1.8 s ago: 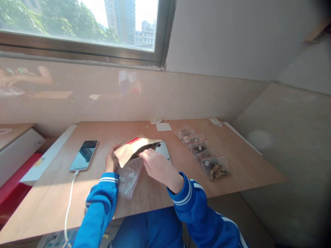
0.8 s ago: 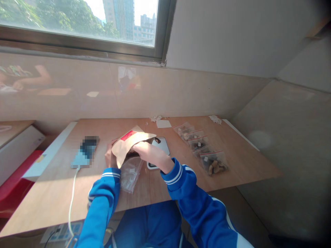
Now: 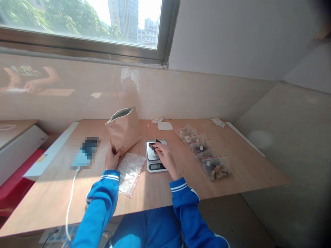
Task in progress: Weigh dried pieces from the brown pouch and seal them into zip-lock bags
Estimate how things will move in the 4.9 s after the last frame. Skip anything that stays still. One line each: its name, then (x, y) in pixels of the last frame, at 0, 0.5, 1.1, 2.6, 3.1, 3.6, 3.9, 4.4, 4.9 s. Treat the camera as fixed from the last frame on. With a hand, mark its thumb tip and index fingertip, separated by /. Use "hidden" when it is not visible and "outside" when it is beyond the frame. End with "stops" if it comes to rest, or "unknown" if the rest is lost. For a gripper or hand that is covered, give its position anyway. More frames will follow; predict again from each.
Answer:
brown paper pouch with red label: (124, 130) (124, 130) (125, 131) (136, 157) (135, 149) (133, 142) (136, 138) (125, 130) (124, 129)
left hand: (123, 148)/(118, 147) (123, 148)/(118, 146) (123, 148)/(118, 145) (116, 150)/(114, 143) (120, 151)/(118, 141) (118, 150)/(117, 144) (120, 150)/(117, 144) (119, 147)/(113, 145) (118, 147)/(114, 147)
right hand: (157, 150)/(152, 146) (165, 150)/(167, 142) (165, 153)/(164, 153) unknown

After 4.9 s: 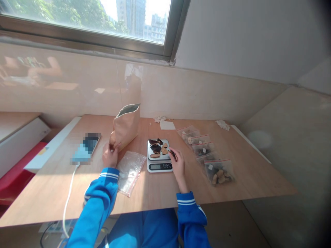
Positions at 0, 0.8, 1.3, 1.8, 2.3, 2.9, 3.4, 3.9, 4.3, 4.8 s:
right hand: (170, 153)/(169, 148) (169, 155)/(165, 149) (176, 159)/(172, 157) (166, 151)/(163, 149) (156, 145)/(154, 144) (184, 160)/(183, 158) (170, 160)/(168, 156) (188, 171)/(186, 164) (183, 169)/(186, 166) (167, 156)/(172, 145)

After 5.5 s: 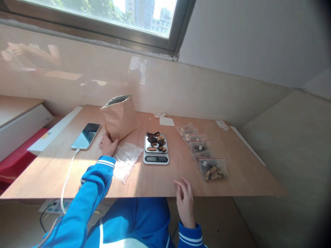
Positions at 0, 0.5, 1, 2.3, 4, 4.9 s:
clear zip-lock bag: (127, 161) (127, 161) (127, 156) (133, 151) stops
left hand: (119, 137)/(108, 132) (129, 158)/(128, 160) (131, 163)/(129, 166) (129, 143)/(131, 146) (128, 145)/(132, 145) (125, 146)/(129, 147)
right hand: (179, 186)/(174, 182) (166, 154)/(163, 151) (160, 153)/(157, 153) (160, 145)/(160, 142) (163, 172)/(160, 170) (152, 142)/(152, 136)

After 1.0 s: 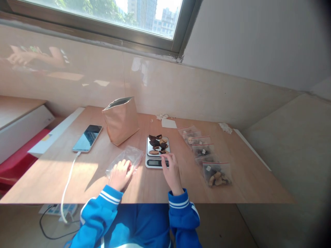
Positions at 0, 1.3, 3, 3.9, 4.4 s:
clear zip-lock bag: (129, 160) (136, 156) stops
bunch of dark and tan dried slices: (158, 145) (158, 145) (158, 145) (156, 142) (158, 133)
left hand: (133, 167)/(130, 170) (131, 147)/(133, 150) (130, 149)/(134, 148) (127, 150)/(131, 151) (130, 150)/(133, 149)
right hand: (163, 158)/(159, 157) (163, 149)/(162, 146) (166, 178)/(162, 175) (154, 145)/(154, 139) (155, 132)/(154, 136)

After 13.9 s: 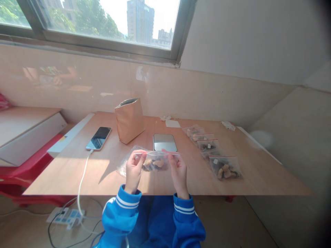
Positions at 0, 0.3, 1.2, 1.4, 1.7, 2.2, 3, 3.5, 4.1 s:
clear zip-lock bag: (156, 162) (155, 162) (158, 166) (159, 168) (159, 169) (157, 168) (155, 169) (155, 172) (148, 171)
bunch of dark and tan dried slices: (155, 165) (155, 164) (158, 168) (159, 170) (159, 172) (156, 169) (155, 172) (155, 177) (148, 174)
left hand: (145, 154)/(145, 154) (145, 154)/(145, 154) (149, 160)/(150, 160) (150, 161)/(151, 161) (152, 164)/(154, 164) (154, 161)/(154, 162) (152, 162)/(151, 161) (152, 164)/(152, 162) (143, 161)/(143, 161)
right hand: (170, 155)/(167, 154) (169, 156)/(167, 156) (167, 159)/(165, 159) (168, 160)/(167, 160) (165, 164)/(163, 160) (172, 158)/(170, 151) (164, 160)/(159, 165) (160, 162)/(154, 165) (157, 162)/(150, 164)

